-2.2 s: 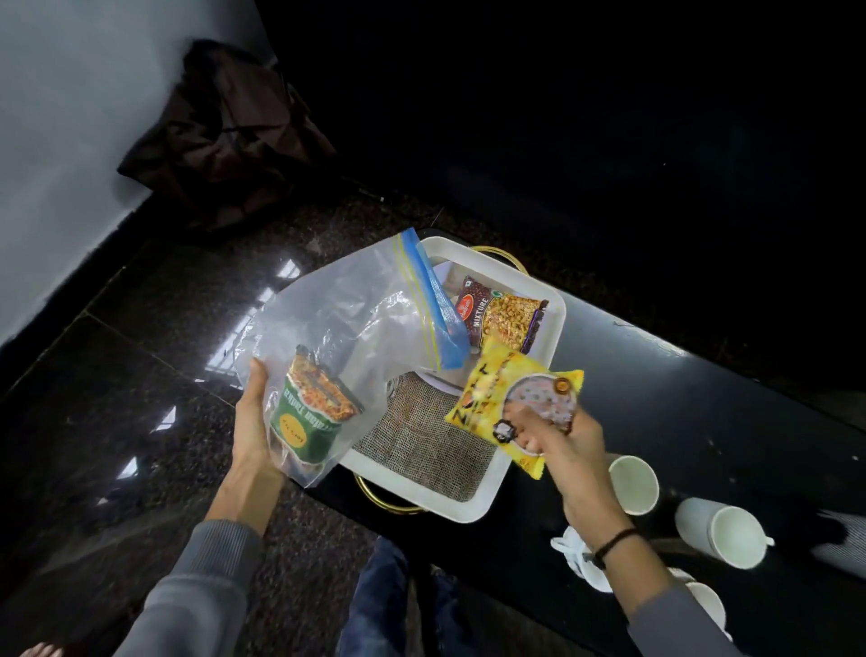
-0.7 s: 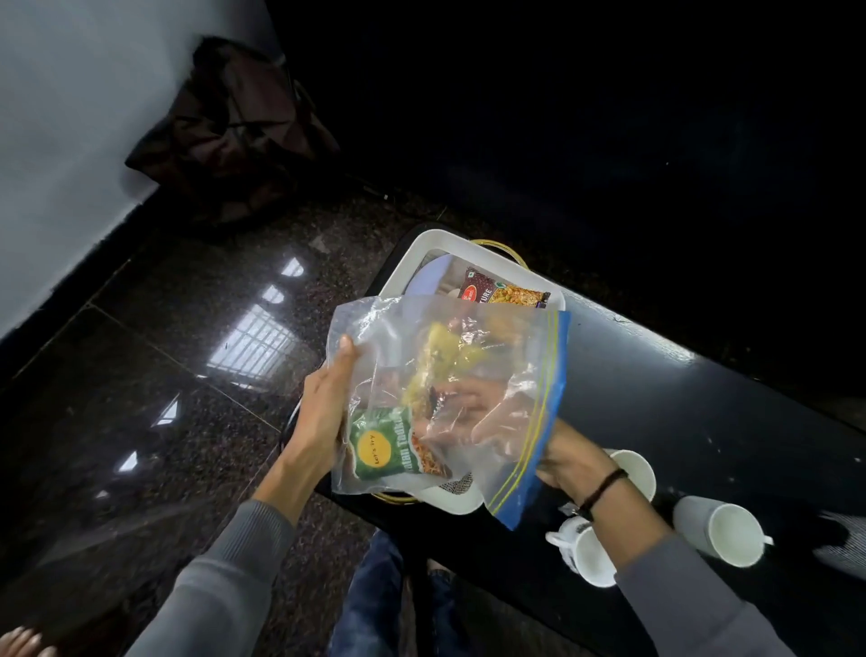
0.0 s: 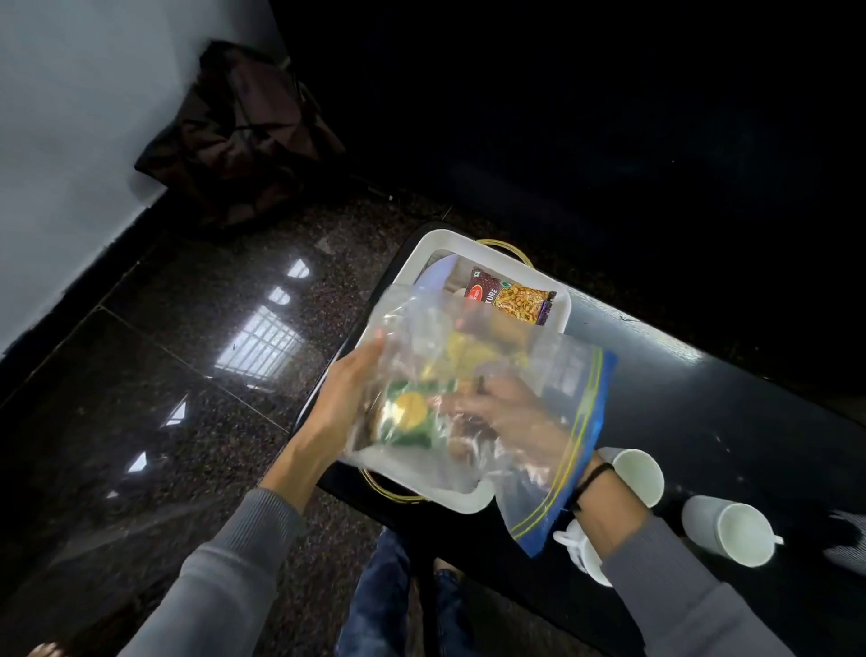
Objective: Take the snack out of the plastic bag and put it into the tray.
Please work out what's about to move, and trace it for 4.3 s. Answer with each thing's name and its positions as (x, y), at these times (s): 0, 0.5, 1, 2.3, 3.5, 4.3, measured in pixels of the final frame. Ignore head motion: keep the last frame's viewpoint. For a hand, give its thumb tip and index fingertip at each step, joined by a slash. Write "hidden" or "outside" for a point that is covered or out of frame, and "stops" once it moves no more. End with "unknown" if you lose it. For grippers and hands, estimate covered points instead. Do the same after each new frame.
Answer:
clear zip bag with blue seal: (480, 404) (423, 359) (350, 348) (455, 323) (664, 468) (784, 505)
green snack packet: (422, 417) (481, 369) (487, 426) (447, 458) stops
left hand: (381, 334)/(403, 344) (325, 319)/(348, 320) (251, 330)/(271, 316) (367, 299)/(389, 310) (735, 485)/(701, 455) (793, 491)/(785, 459)
right hand: (463, 406)/(457, 417) (493, 376)/(492, 368) (490, 423)/(491, 419) (617, 326)/(525, 325) (695, 432)/(688, 377) (809, 572)/outside

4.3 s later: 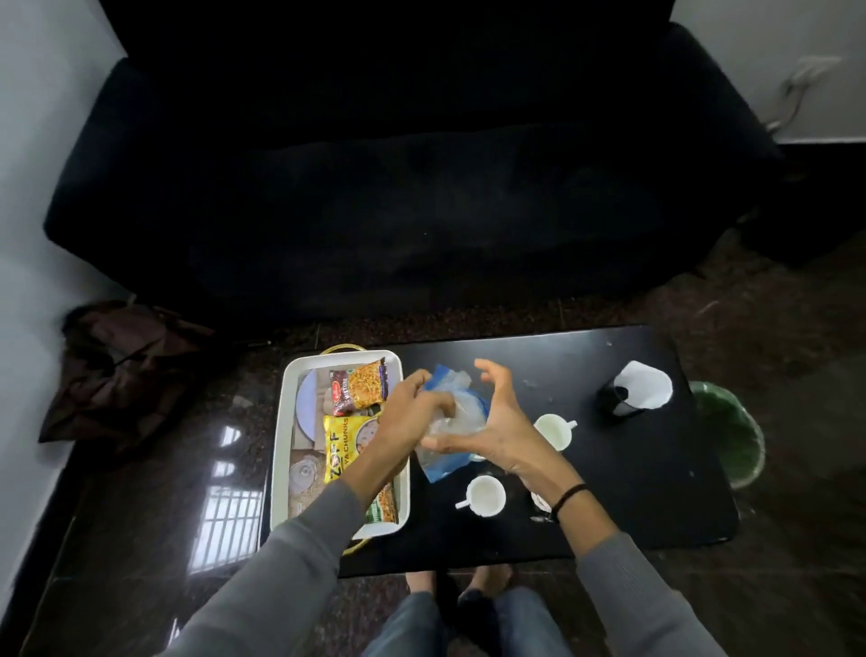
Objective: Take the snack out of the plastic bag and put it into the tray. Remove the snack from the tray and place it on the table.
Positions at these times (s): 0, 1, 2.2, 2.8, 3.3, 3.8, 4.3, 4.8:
clear zip bag with blue seal: (451, 420) (780, 440) (753, 414) hidden hidden hidden hidden hidden
maroon Mixture snack packet: (357, 386) (357, 386) (357, 386) (357, 386) (357, 386) (359, 384) (346, 361) (407, 360)
left hand: (450, 412)/(448, 399) (780, 432)/(768, 433) (730, 433)/(731, 434) (511, 437)/(516, 435) (341, 439)/(345, 438) (341, 388)/(342, 395) (336, 373)/(326, 354) (384, 362)/(378, 357)
right hand: (423, 445)/(465, 367) (778, 443)/(781, 427) (731, 442)/(726, 435) (528, 447)/(523, 439) (362, 432)/(359, 432) (368, 382)/(386, 374) (362, 389)/(382, 360) (399, 367)/(405, 366)

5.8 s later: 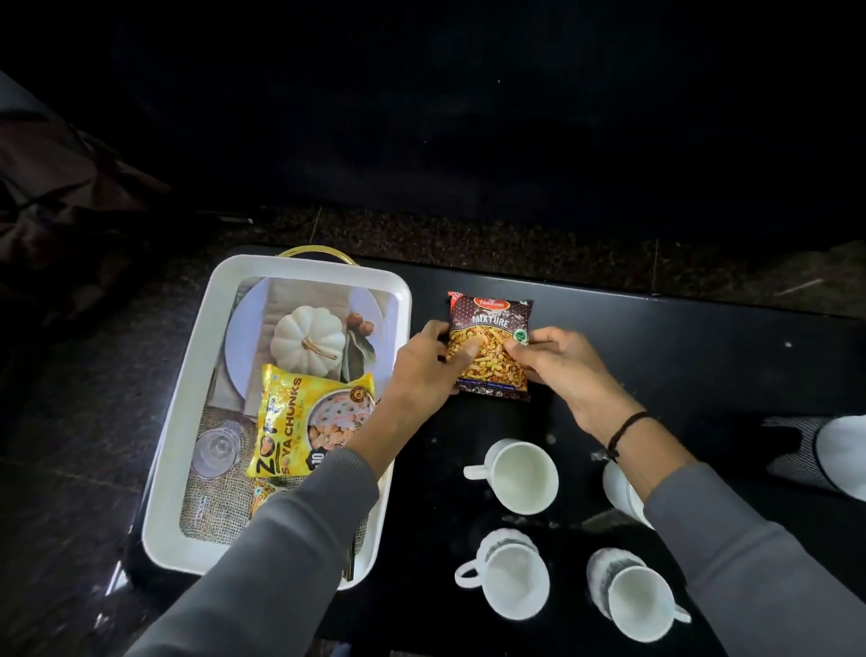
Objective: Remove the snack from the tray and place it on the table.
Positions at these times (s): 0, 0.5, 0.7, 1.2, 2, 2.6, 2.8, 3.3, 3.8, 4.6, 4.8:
yellow Zoff soya chunks packet: (311, 423) (311, 423) (311, 423) (319, 419) (325, 373) (379, 381) (429, 371) (582, 328) (601, 357) stops
left hand: (474, 341)/(451, 328) (430, 351)/(420, 353) (352, 384)/(358, 374) (292, 407)/(269, 425) (246, 320)/(279, 357) (361, 316)/(348, 334) (444, 325)/(438, 319) (574, 338)/(563, 321) (588, 353)/(572, 347) (555, 358)/(553, 316) (487, 379)/(480, 347)
right hand: (501, 344)/(513, 341) (461, 354)/(482, 344) (384, 389)/(399, 374) (337, 421)/(345, 367) (388, 318)/(382, 336) (438, 324)/(454, 325) (415, 416)/(430, 341) (597, 319)/(571, 330) (614, 360)/(624, 356) (603, 360)/(632, 338) (508, 374)/(530, 346)

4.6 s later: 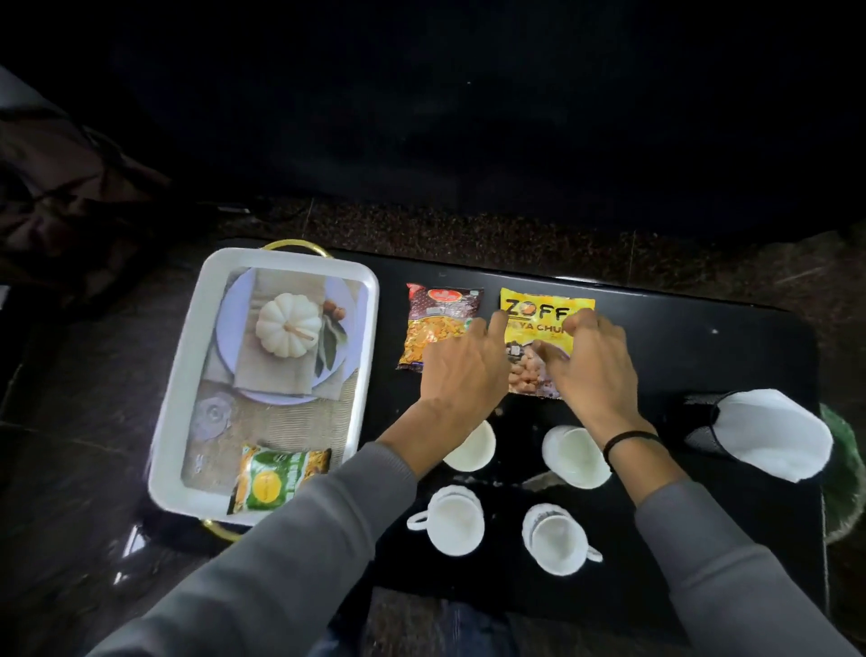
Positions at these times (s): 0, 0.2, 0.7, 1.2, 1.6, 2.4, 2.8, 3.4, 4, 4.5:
green snack packet: (277, 481) (277, 481) (279, 486) (277, 447) (290, 368) (546, 365) (635, 349) (640, 345) (623, 344) (620, 344)
left hand: (493, 341)/(495, 305) (434, 357)/(430, 331) (252, 444)/(238, 445) (237, 409)/(257, 417) (295, 407)/(298, 364) (548, 355)/(549, 382) (641, 342)/(623, 368) (627, 352)/(615, 339) (601, 355)/(597, 330) (593, 344)/(593, 331)
right hand: (538, 343)/(566, 325) (454, 354)/(476, 331) (266, 496)/(299, 449) (234, 436)/(271, 423) (274, 386)/(302, 342) (548, 341)/(552, 347) (652, 324)/(651, 333) (651, 340)/(671, 336) (625, 343)/(654, 331) (619, 343)/(657, 328)

